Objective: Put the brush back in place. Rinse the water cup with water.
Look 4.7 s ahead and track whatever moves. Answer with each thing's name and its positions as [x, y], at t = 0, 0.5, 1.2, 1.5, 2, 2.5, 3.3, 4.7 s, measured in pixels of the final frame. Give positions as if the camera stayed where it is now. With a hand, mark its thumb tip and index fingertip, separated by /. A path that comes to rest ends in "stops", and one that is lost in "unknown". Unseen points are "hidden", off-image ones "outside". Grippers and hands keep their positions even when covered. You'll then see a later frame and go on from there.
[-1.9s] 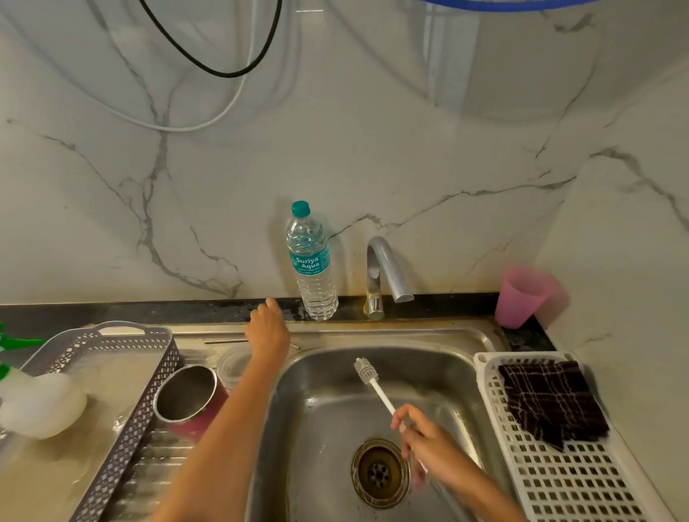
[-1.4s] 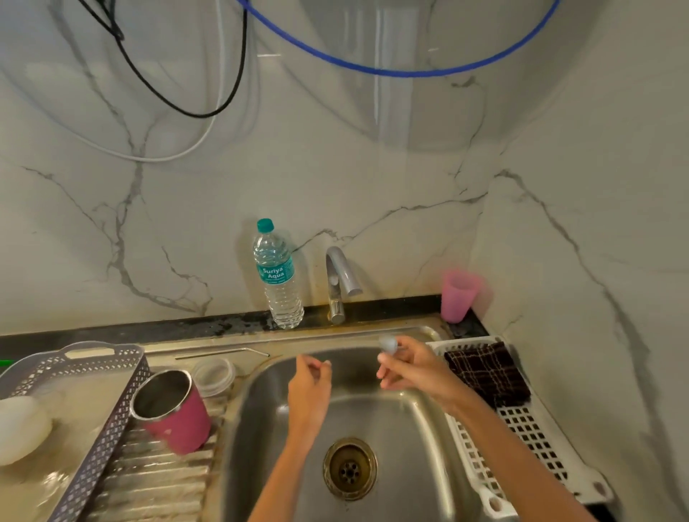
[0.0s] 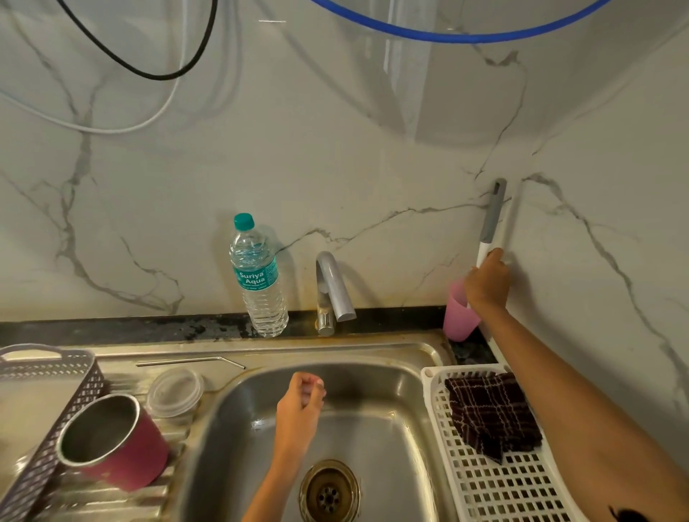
pink steel tumbler: [115, 443] [115, 443] [117, 441] [139, 422] [272, 398] [295, 403] [319, 399] [332, 401]
left hand: [318, 384]/[320, 386] [298, 406]/[297, 406] [173, 454]/[69, 447] [183, 435]/[107, 411] [294, 429]/[261, 380] [313, 436]/[280, 383] [332, 435]/[308, 381] [308, 394]/[324, 414]
right hand: [477, 269]/[490, 257] [455, 293]/[456, 283] [318, 404]/[314, 401] [333, 366]/[331, 364] [328, 322]/[330, 310] [323, 352]/[325, 326] [342, 348]/[320, 313] [331, 378]/[353, 363]

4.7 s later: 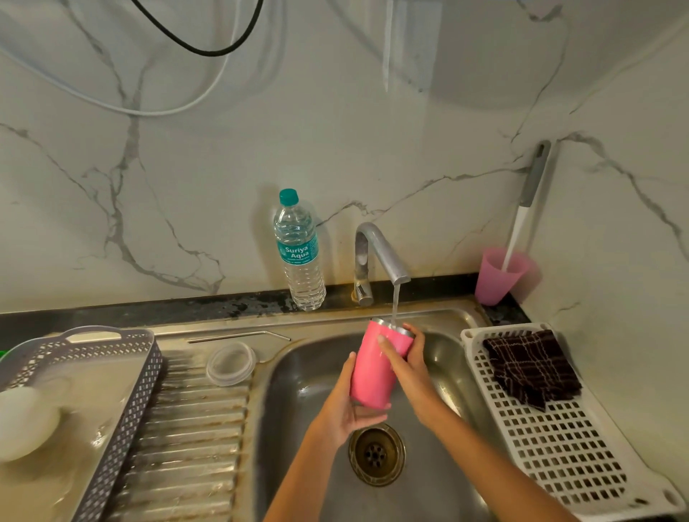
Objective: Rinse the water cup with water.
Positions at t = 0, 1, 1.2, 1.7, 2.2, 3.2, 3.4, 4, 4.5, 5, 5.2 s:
pink steel tumbler: [380, 364] [368, 359] [381, 367] [360, 350] [372, 362] [373, 363] [387, 370] [371, 344] [380, 358] stops
left hand: [358, 358]/[371, 377] [369, 335]/[369, 342] [377, 337]/[376, 347] [361, 333]/[358, 334] [369, 335]/[363, 332] [370, 332]/[365, 339] [379, 335]/[374, 341] [364, 327]/[361, 326] [376, 326]/[367, 334] [375, 334]/[385, 341] [375, 335]/[386, 344]
right hand: [381, 342]/[398, 328] [367, 342]/[375, 321] [384, 324]/[393, 310] [363, 338]/[372, 317] [380, 329]/[389, 312] [376, 345]/[382, 319] [385, 330]/[394, 312] [374, 332]/[388, 316] [386, 322]/[388, 315] [378, 330]/[391, 308] [379, 340]/[391, 318]

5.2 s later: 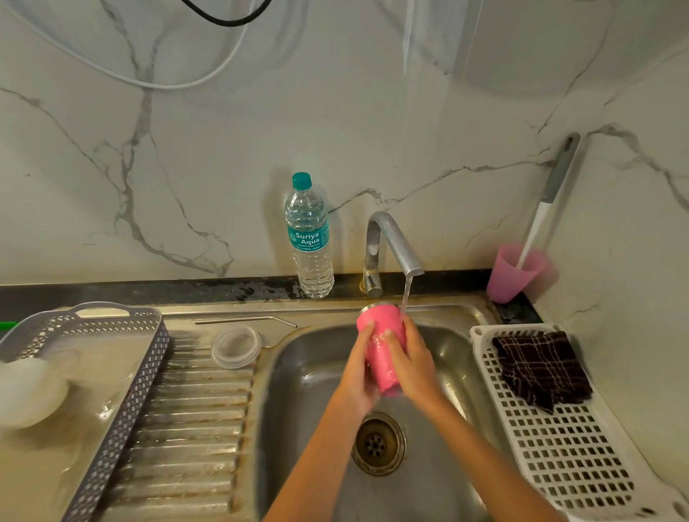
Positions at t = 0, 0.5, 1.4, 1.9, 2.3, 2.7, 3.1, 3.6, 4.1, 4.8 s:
pink steel tumbler: [384, 348] [390, 352] [384, 346] [391, 344] [381, 339] [375, 337] [372, 335] [373, 338] [369, 345] [381, 379]
left hand: [382, 327]/[393, 337] [388, 327]/[381, 336] [391, 333]/[385, 342] [404, 382]/[382, 321] [391, 369]/[374, 314] [386, 370]/[370, 316] [374, 372]/[371, 311] [384, 370]/[367, 319] [380, 376]/[371, 322] [372, 342]/[388, 379]
right hand: [386, 332]/[400, 311] [392, 313]/[390, 298] [392, 347]/[396, 330] [377, 370]/[399, 321] [376, 349]/[376, 351] [374, 352]/[372, 346] [390, 355]/[380, 332] [371, 340]/[368, 338] [384, 354]/[380, 342] [384, 398]/[385, 337]

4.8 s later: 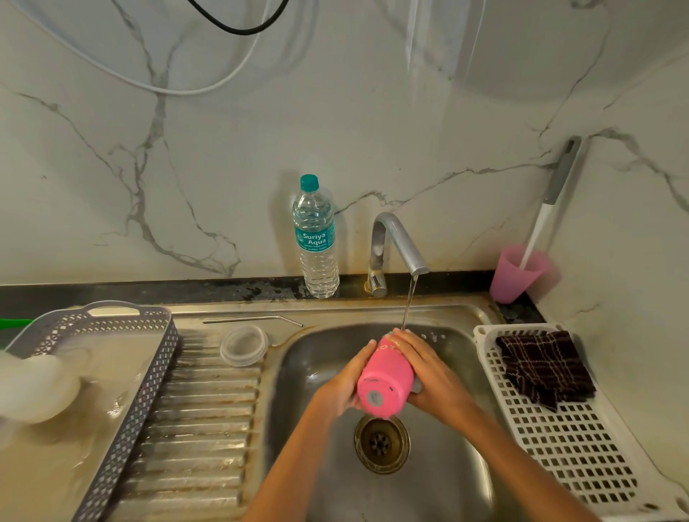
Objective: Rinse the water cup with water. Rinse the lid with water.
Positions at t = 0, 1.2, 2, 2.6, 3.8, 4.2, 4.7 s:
pink steel tumbler: [386, 377] [209, 389] [202, 396] stops
clear round lid: [244, 344] [244, 344] [241, 345] [382, 321] [403, 347] [398, 332] [400, 350]
left hand: [378, 340]/[393, 377] [217, 419]/[193, 371] [165, 445]/[134, 413] [288, 386]/[277, 365] [398, 315]/[407, 333] [393, 313]/[409, 324] [394, 320]/[405, 333]
right hand: [389, 395]/[390, 336] [205, 432]/[224, 367] [264, 368]/[254, 371] [384, 345]/[381, 327] [419, 312]/[404, 326] [402, 316]/[405, 309] [392, 313]/[399, 338]

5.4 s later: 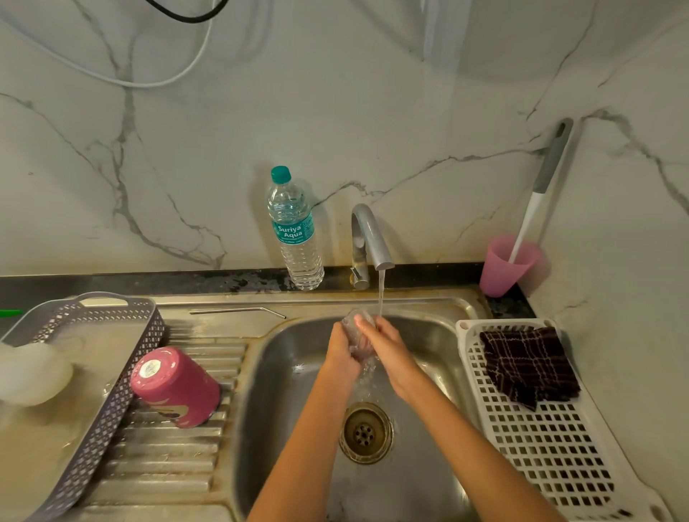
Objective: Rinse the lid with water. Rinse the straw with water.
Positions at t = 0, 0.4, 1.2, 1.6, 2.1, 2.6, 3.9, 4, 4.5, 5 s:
clear round lid: [360, 330] [359, 327] [370, 335] [349, 356] [269, 331] [222, 335] stops
bent metal straw: [238, 310] [238, 310] [238, 310] [238, 310] [238, 310] [238, 310] [374, 330] [379, 329] [378, 322] [377, 317]
left hand: [347, 321]/[369, 325] [344, 327]/[360, 329] [352, 317]/[381, 330] [334, 349]/[334, 350] [246, 358]/[264, 353] [279, 388]/[289, 384] [359, 297]/[374, 297] [371, 298]/[387, 304] [368, 317]/[385, 333] [373, 329]/[383, 344]
right hand: [358, 318]/[355, 320] [356, 329]/[353, 326] [362, 348]/[359, 331] [372, 347]/[368, 345] [283, 324]/[293, 319] [233, 330]/[246, 332] [378, 355]/[375, 353] [379, 358]/[376, 357] [379, 313]/[378, 301] [379, 299]/[376, 304]

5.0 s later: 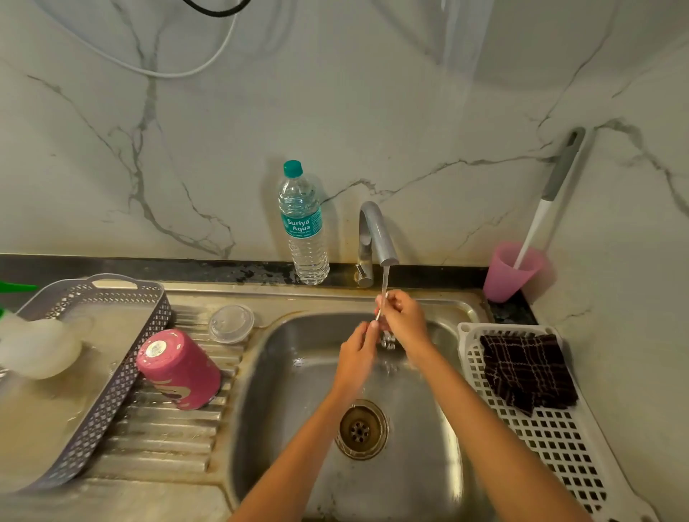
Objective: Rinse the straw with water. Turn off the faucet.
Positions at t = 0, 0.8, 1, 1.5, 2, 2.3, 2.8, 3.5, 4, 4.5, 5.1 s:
bent metal straw: [379, 314] [390, 339] [392, 346] [383, 319] [369, 312] [351, 323] [353, 328] [270, 304] [250, 302] stops
left hand: [374, 325]/[384, 340] [367, 318]/[370, 307] [389, 311]/[395, 304] [395, 317]/[393, 312] [376, 305]/[375, 306] [339, 282]/[338, 284] [336, 288]/[334, 294] [253, 348]/[267, 347] [267, 345]/[275, 342] [337, 346]/[343, 344] [357, 333]/[363, 331]
right hand: [382, 296]/[378, 301] [404, 357]/[397, 362] [402, 373]/[390, 375] [380, 328]/[372, 321] [365, 323]/[358, 319] [371, 355]/[368, 364] [377, 361]/[375, 371] [308, 318]/[308, 317] [289, 308]/[286, 298] [378, 341]/[369, 341] [362, 280]/[364, 274]

